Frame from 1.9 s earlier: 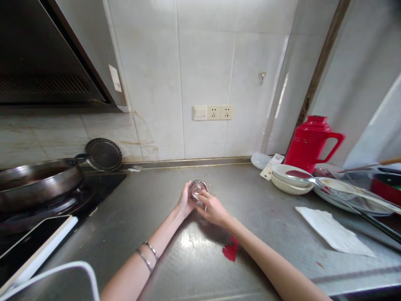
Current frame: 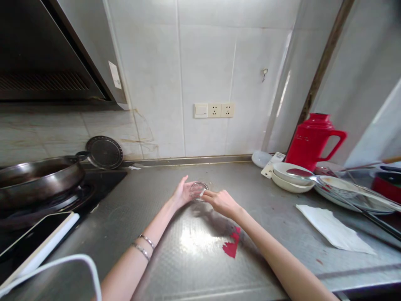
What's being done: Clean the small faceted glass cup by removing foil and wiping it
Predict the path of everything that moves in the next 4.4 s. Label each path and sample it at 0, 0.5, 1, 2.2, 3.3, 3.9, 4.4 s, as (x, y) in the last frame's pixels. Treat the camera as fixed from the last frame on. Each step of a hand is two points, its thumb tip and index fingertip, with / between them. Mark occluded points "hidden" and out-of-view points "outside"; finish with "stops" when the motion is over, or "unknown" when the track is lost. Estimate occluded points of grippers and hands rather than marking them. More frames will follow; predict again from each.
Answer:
right hand: (210, 200)/(200, 199) (209, 199)/(201, 197) (202, 197)/(198, 193) (199, 197)/(198, 203) (200, 199)/(199, 200) (209, 198)/(202, 197) (203, 201)/(197, 197)

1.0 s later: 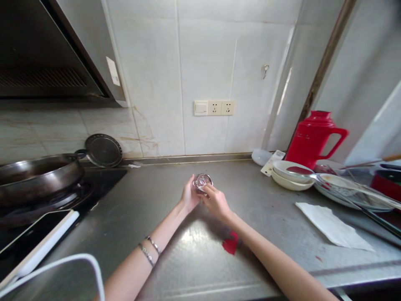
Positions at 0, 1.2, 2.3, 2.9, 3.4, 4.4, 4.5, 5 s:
right hand: (201, 194)/(198, 190) (199, 195)/(198, 201) (200, 197)/(199, 198) (209, 196)/(202, 195) (203, 199)/(197, 195) (209, 198)/(202, 197) (205, 201)/(198, 195) (202, 197)/(197, 192)

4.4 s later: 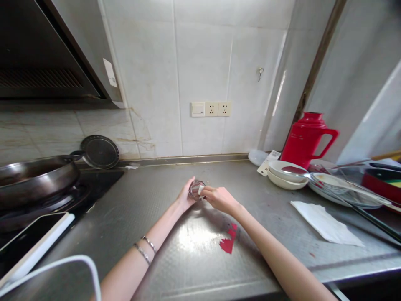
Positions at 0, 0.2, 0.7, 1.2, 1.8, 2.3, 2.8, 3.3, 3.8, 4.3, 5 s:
right hand: (207, 198)/(199, 198) (202, 202)/(196, 196) (200, 197)/(195, 192) (207, 199)/(200, 202) (192, 204)/(189, 199) (208, 199)/(197, 200) (200, 203)/(195, 201) (202, 198)/(196, 196) (196, 199)/(196, 202) (205, 199)/(201, 201) (193, 202)/(192, 201)

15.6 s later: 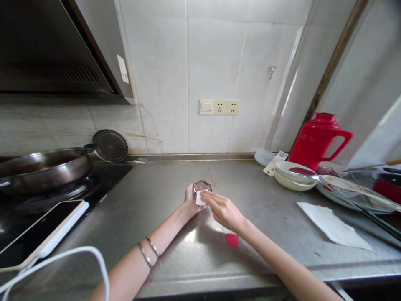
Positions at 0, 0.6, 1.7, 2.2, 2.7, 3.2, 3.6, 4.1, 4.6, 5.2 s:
small white tissue wad: (200, 198) (197, 191) (205, 186) (196, 196) (194, 182) (203, 181) (200, 188) (219, 178) (214, 187) (208, 190)
left hand: (196, 183)/(206, 188) (196, 182)/(203, 189) (195, 181)/(204, 183) (195, 181)/(203, 187) (198, 182)/(206, 190) (194, 181)/(205, 184) (190, 182)/(199, 182) (194, 180)/(206, 183) (198, 180)/(214, 190) (196, 177)/(211, 188)
right hand: (212, 203)/(198, 200) (205, 198)/(195, 194) (216, 192)/(203, 187) (209, 200)/(194, 198) (205, 187)/(192, 185) (210, 183)/(202, 182) (209, 191)/(198, 191) (219, 177)/(217, 179) (210, 180)/(213, 191) (207, 183)/(210, 192)

